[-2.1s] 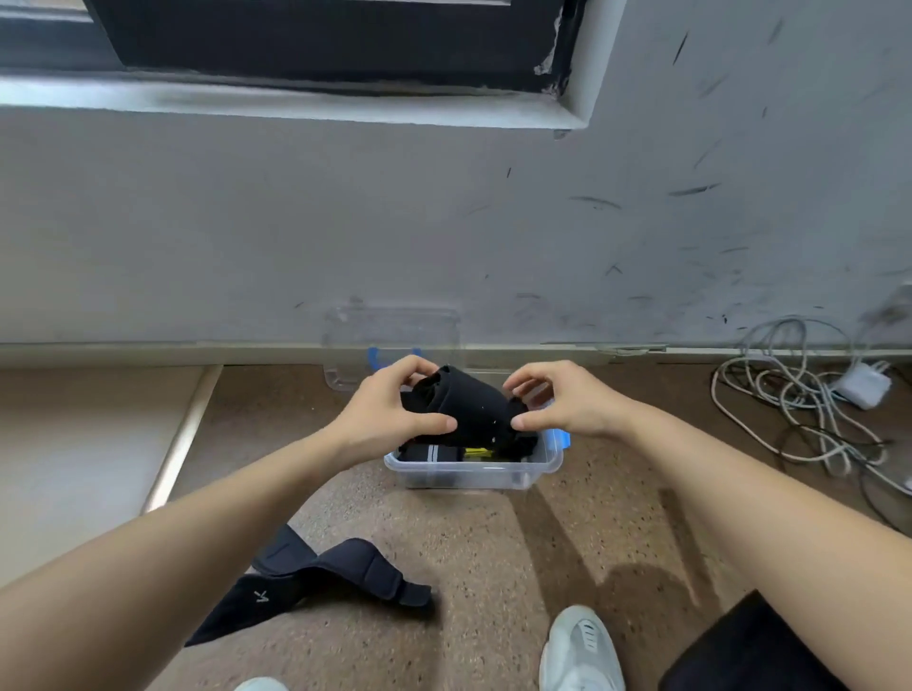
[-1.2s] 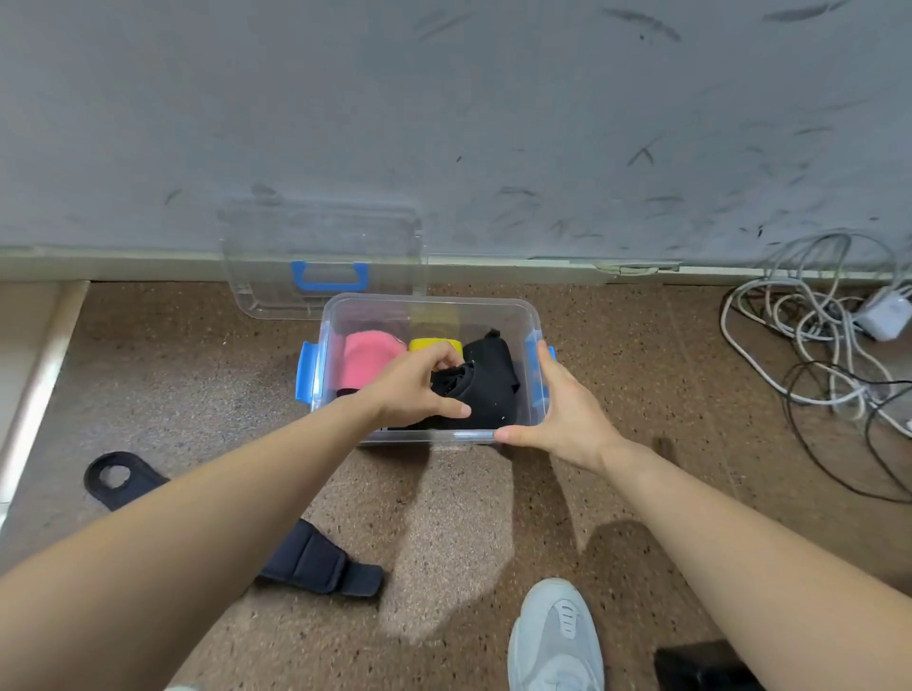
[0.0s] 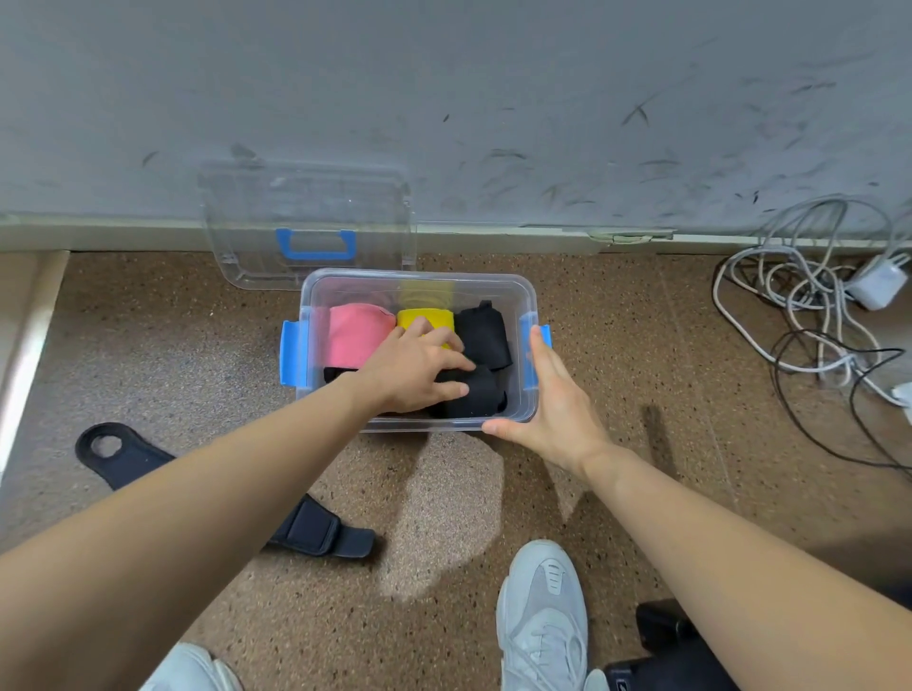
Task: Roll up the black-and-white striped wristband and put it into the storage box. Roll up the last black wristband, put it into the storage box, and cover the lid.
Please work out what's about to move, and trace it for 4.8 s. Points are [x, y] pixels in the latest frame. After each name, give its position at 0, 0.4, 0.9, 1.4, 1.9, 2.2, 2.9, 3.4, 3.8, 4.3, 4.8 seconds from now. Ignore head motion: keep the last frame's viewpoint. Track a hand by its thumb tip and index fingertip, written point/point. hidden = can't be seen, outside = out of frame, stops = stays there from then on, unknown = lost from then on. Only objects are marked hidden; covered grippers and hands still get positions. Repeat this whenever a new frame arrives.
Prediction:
black wristband with white logo and thumb loop: [151, 579] [151, 579] [151, 579] [29, 598] [190, 587] [239, 551] hidden outside outside outside [6, 665]
black wristband with white logo and thumb loop: [296, 523] [296, 523] [296, 523] [244, 510] [279, 501] [301, 474] [372, 315] [348, 404] [391, 486] [429, 331] [509, 356]
left hand: [468, 387]/[475, 359] [463, 389]/[465, 360] [364, 358]/[366, 353] [257, 545]/[279, 488] [288, 470]/[274, 487] [276, 450]/[265, 472] [242, 523]/[287, 340] [334, 405]/[290, 229] [319, 397]/[306, 347] [230, 393]/[271, 331] [166, 327]/[173, 239]
right hand: [483, 423]/[534, 322] [484, 401]/[525, 318] [484, 396]/[527, 321] [351, 530]/[350, 490] [280, 457]/[281, 449] [359, 421]/[332, 418] [597, 187]/[643, 116] [363, 381]/[333, 298] [375, 371]/[353, 285] [479, 293]/[477, 309] [498, 250]/[493, 251]

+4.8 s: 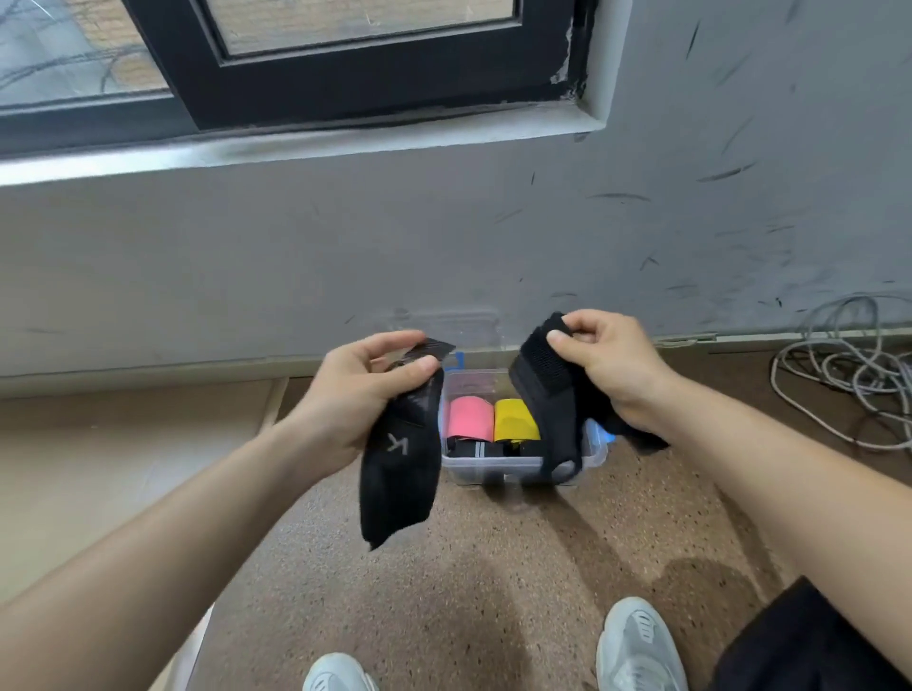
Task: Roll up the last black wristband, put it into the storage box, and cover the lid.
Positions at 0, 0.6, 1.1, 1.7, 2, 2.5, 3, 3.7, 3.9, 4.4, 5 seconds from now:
black wristband with white logo and thumb loop: [400, 456] [442, 431] [431, 419] [465, 442] [465, 447] [453, 425] [468, 453] [470, 450] [501, 459] [483, 491] [488, 529]
black wristband with white logo and thumb loop: [559, 388] [497, 370] [484, 354] [496, 301] [483, 305] [464, 313] [467, 312] [474, 328] [458, 345] [450, 399] [468, 420]
left hand: [430, 368]/[425, 342] [423, 347]/[447, 345] [430, 342]/[452, 344] [466, 351]/[470, 346] [461, 343]/[458, 340] [461, 352]/[456, 347] [468, 356]/[461, 353] [470, 355]/[419, 346] [401, 318]/[397, 288] [427, 346]/[404, 283] [461, 347]/[453, 311]
right hand: [549, 340]/[546, 340] [534, 386]/[526, 370] [494, 380]/[479, 320] [513, 318]/[497, 298] [504, 318]/[479, 301] [494, 340]/[471, 323] [499, 338]/[477, 325] [495, 355]/[486, 322] [497, 380]/[475, 344] [485, 429]/[467, 400] [486, 372]/[479, 359]

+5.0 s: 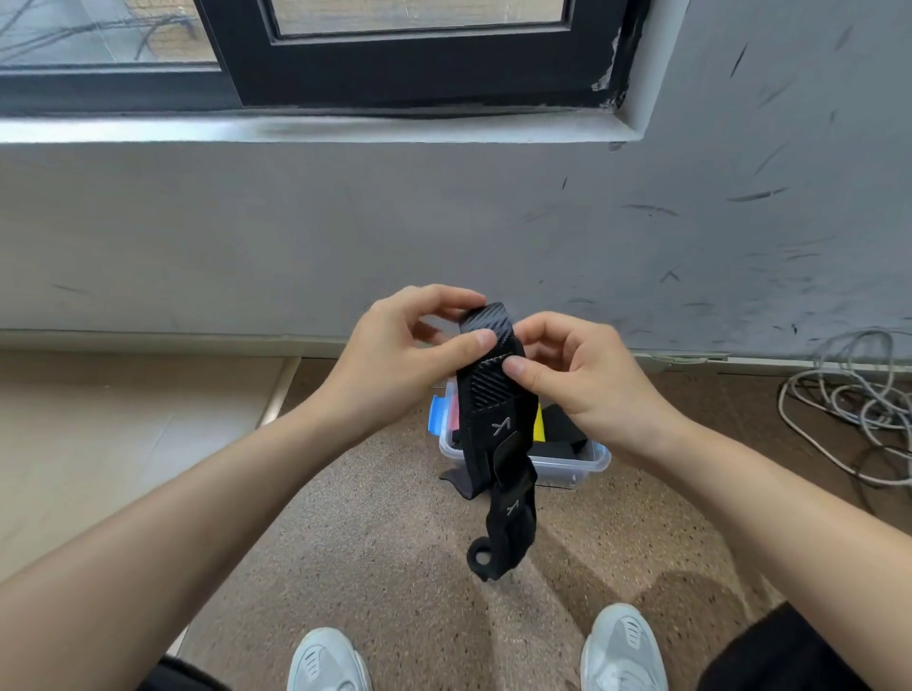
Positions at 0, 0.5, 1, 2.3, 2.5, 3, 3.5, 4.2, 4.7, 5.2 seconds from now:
black wristband with white logo and thumb loop: [512, 506] [498, 492] [503, 481] [511, 463] [522, 445] [497, 443] [524, 410] [495, 409] [506, 402] [488, 395]
black wristband with white logo and thumb loop: [494, 406] [492, 398] [494, 400] [508, 360] [507, 350] [521, 348] [504, 332] [532, 324] [518, 352] [511, 341]
left hand: [489, 338]/[483, 303] [493, 352]/[493, 312] [481, 344]/[488, 341] [506, 345]/[502, 316] [492, 331]/[497, 327] [515, 387]/[516, 315] [490, 335]/[488, 314] [519, 373]/[513, 289] [515, 368]/[509, 315] [488, 318]/[482, 301]
right hand: [510, 364]/[503, 352] [507, 357]/[506, 347] [500, 386]/[487, 334] [500, 378]/[508, 304] [506, 388]/[504, 318] [522, 344]/[518, 319] [510, 379]/[510, 290] [527, 341]/[533, 293] [523, 324]/[509, 330] [503, 372]/[503, 295]

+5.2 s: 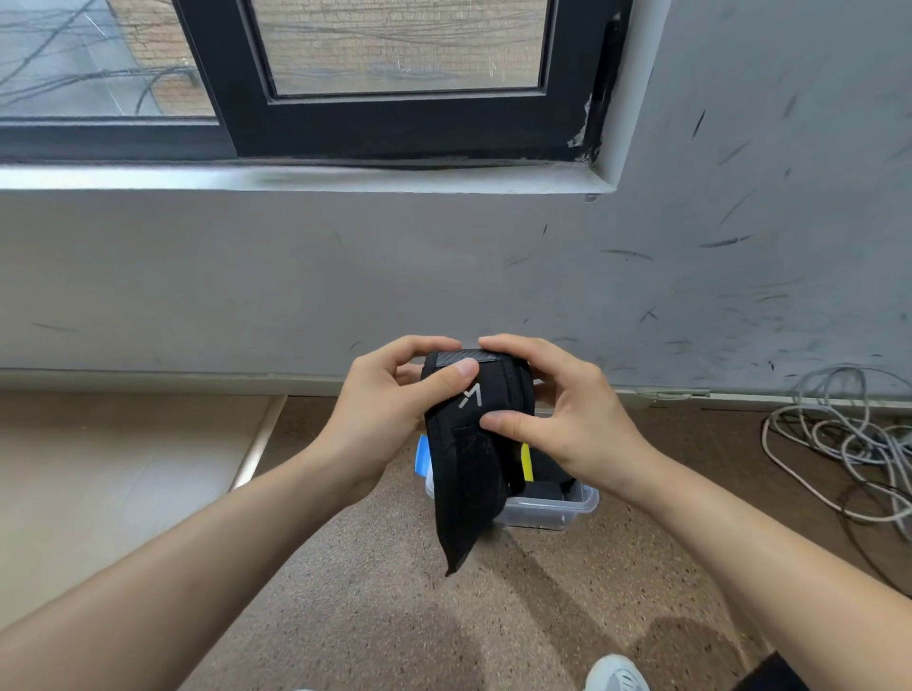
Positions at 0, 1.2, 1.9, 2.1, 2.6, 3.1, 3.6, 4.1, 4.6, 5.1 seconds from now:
black wristband with white logo and thumb loop: [470, 442] [525, 374] [510, 352] [507, 365] [513, 358] [504, 377] [500, 379] [508, 388] [478, 415] [501, 444]
black wristband with white logo and thumb loop: [492, 388] [552, 324] [543, 321] [531, 329] [528, 354] [515, 369] [506, 373] [511, 387] [478, 412] [501, 441]
left hand: [469, 365]/[464, 348] [531, 294]/[519, 266] [515, 340]/[508, 262] [510, 332]/[502, 257] [511, 318]/[512, 307] [518, 412]/[522, 311] [503, 372]/[497, 337] [520, 417]/[510, 332] [495, 429]/[470, 377] [511, 459]/[499, 419]
right hand: [485, 418]/[484, 343] [547, 332]/[552, 257] [535, 316]/[516, 298] [505, 345]/[496, 311] [500, 394]/[518, 295] [530, 326]/[513, 329] [511, 424]/[508, 330] [527, 381]/[519, 343] [522, 402]/[520, 390] [572, 470]/[580, 437]

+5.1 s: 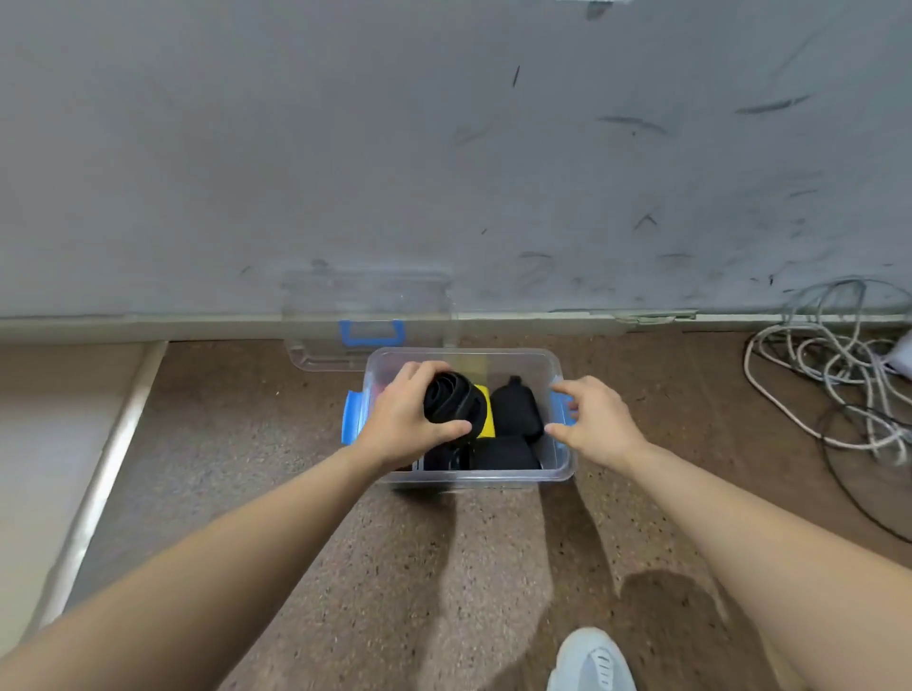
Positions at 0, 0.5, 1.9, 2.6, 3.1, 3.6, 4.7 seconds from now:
black wristband with white logo and thumb loop: [455, 405] [450, 406] [435, 394] [429, 401] [413, 404] [423, 406] [436, 396]
black wristband with white logo and thumb loop: [455, 402] [450, 406] [435, 394] [434, 401] [435, 402] [438, 405] [436, 396]
left hand: [469, 426]/[451, 371] [456, 413]/[436, 382] [433, 407]/[439, 382] [304, 314]/[290, 298] [323, 325]/[319, 313] [359, 397]/[363, 378] [432, 389]/[419, 380]
right hand: [545, 429]/[554, 384] [514, 430]/[519, 380] [461, 406]/[450, 375] [444, 393]/[437, 381] [424, 404]/[410, 367] [441, 412]/[448, 369] [435, 399]/[442, 370]

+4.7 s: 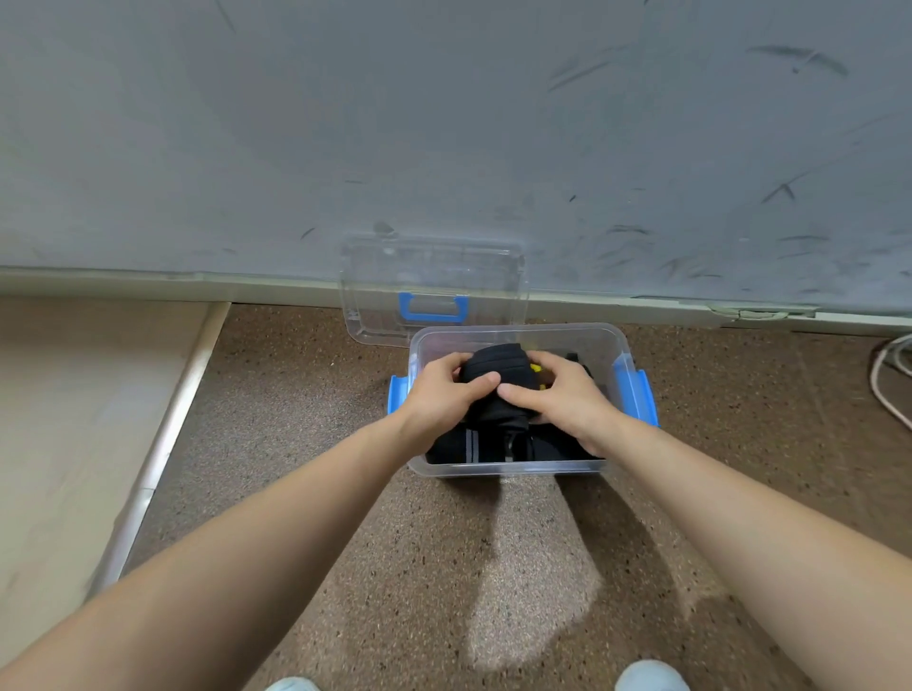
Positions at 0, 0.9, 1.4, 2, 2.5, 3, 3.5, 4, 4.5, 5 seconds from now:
clear plastic lid with blue handle: [435, 292] [435, 292] [435, 292] [431, 294] [456, 281] [520, 373] [523, 393] stops
left hand: [499, 377]/[483, 364] [487, 400]/[473, 337] [479, 396]/[484, 364] [372, 299]/[326, 263] [361, 284]/[344, 265] [400, 385]/[392, 379] [417, 412]/[401, 395] [419, 401]/[371, 388] [421, 407]/[413, 390] [413, 403]/[415, 389]
right hand: [501, 388]/[510, 355] [502, 390]/[513, 345] [529, 372]/[528, 354] [516, 283]/[528, 286] [576, 259]/[567, 261] [648, 386]/[646, 373] [636, 414]/[649, 392] [631, 405]/[656, 396] [633, 408]/[653, 404] [632, 407]/[644, 386]

